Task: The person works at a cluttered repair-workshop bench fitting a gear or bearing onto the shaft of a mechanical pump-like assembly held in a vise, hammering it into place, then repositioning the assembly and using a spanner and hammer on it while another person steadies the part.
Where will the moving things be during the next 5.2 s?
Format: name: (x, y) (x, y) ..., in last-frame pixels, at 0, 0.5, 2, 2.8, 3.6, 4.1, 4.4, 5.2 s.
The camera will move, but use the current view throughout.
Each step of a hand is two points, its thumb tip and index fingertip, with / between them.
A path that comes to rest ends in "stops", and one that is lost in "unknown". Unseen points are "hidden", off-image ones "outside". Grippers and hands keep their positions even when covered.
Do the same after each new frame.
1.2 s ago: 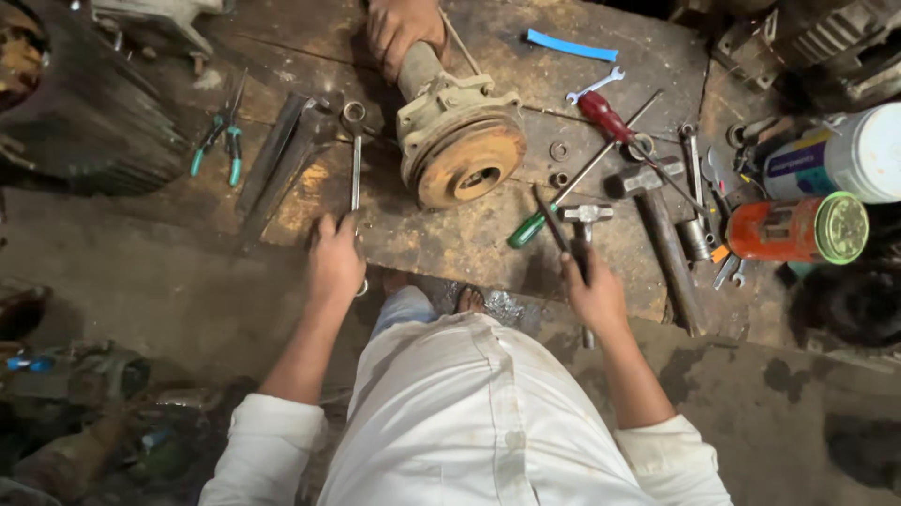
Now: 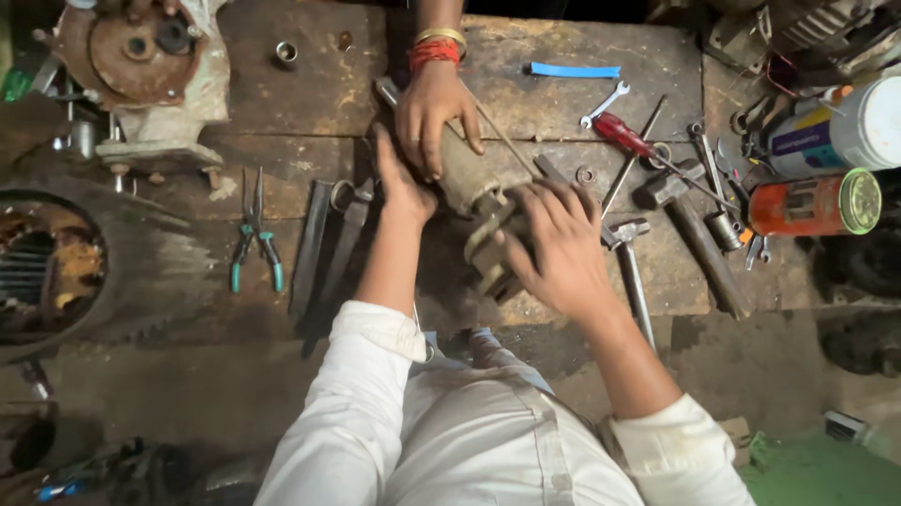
pump assembly with shaft and rusty impeller: (486, 204) (497, 214) (488, 224) stops
steel-handled hammer: (632, 274) (632, 274) (632, 274) (635, 270) (619, 256) (723, 305) (858, 379) (794, 377)
thick dark metal bar: (310, 249) (310, 249) (310, 249) (311, 219) (386, 323) (606, 179) (617, 194) (661, 210)
left hand: (371, 118)/(421, 106) (410, 116)/(453, 117) (433, 283)/(432, 271) (314, 237)/(287, 214) (393, 297)/(370, 274) (630, 205)/(627, 167) (633, 225)/(652, 143) (676, 244)/(703, 195)
right hand: (500, 237)/(517, 187) (511, 292)/(553, 208) (770, 288)/(694, 246) (618, 313)/(625, 297) (612, 294)/(626, 279) (706, 336)/(704, 332) (821, 401)/(832, 382) (766, 414)/(758, 405)

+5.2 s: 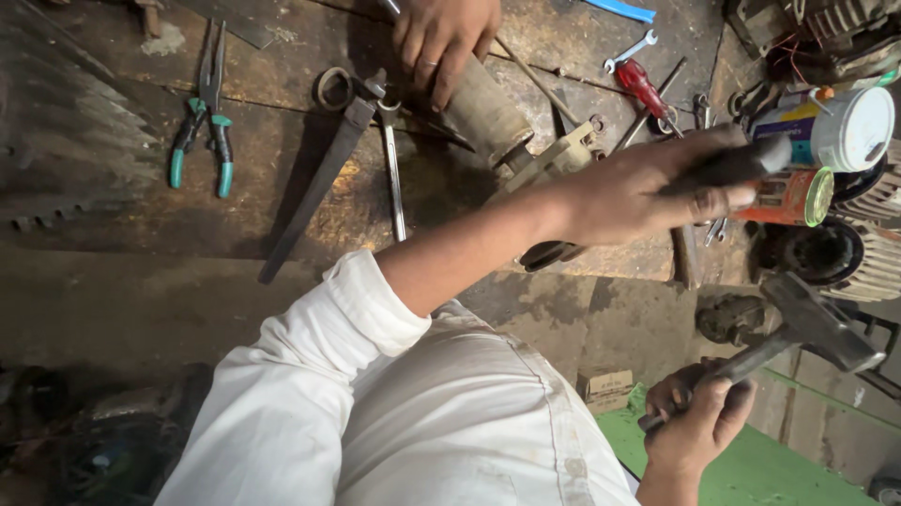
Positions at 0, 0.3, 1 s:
steel-handled hammer: (767, 349) (750, 338) (744, 282)
thick dark metal bar: (725, 167) (708, 157) (607, 146)
left hand: (733, 206)/(752, 161) (733, 200)/(716, 170) (636, 191)/(600, 181)
right hand: (721, 378)/(712, 369) (704, 369)/(693, 363) (691, 320)/(703, 290)

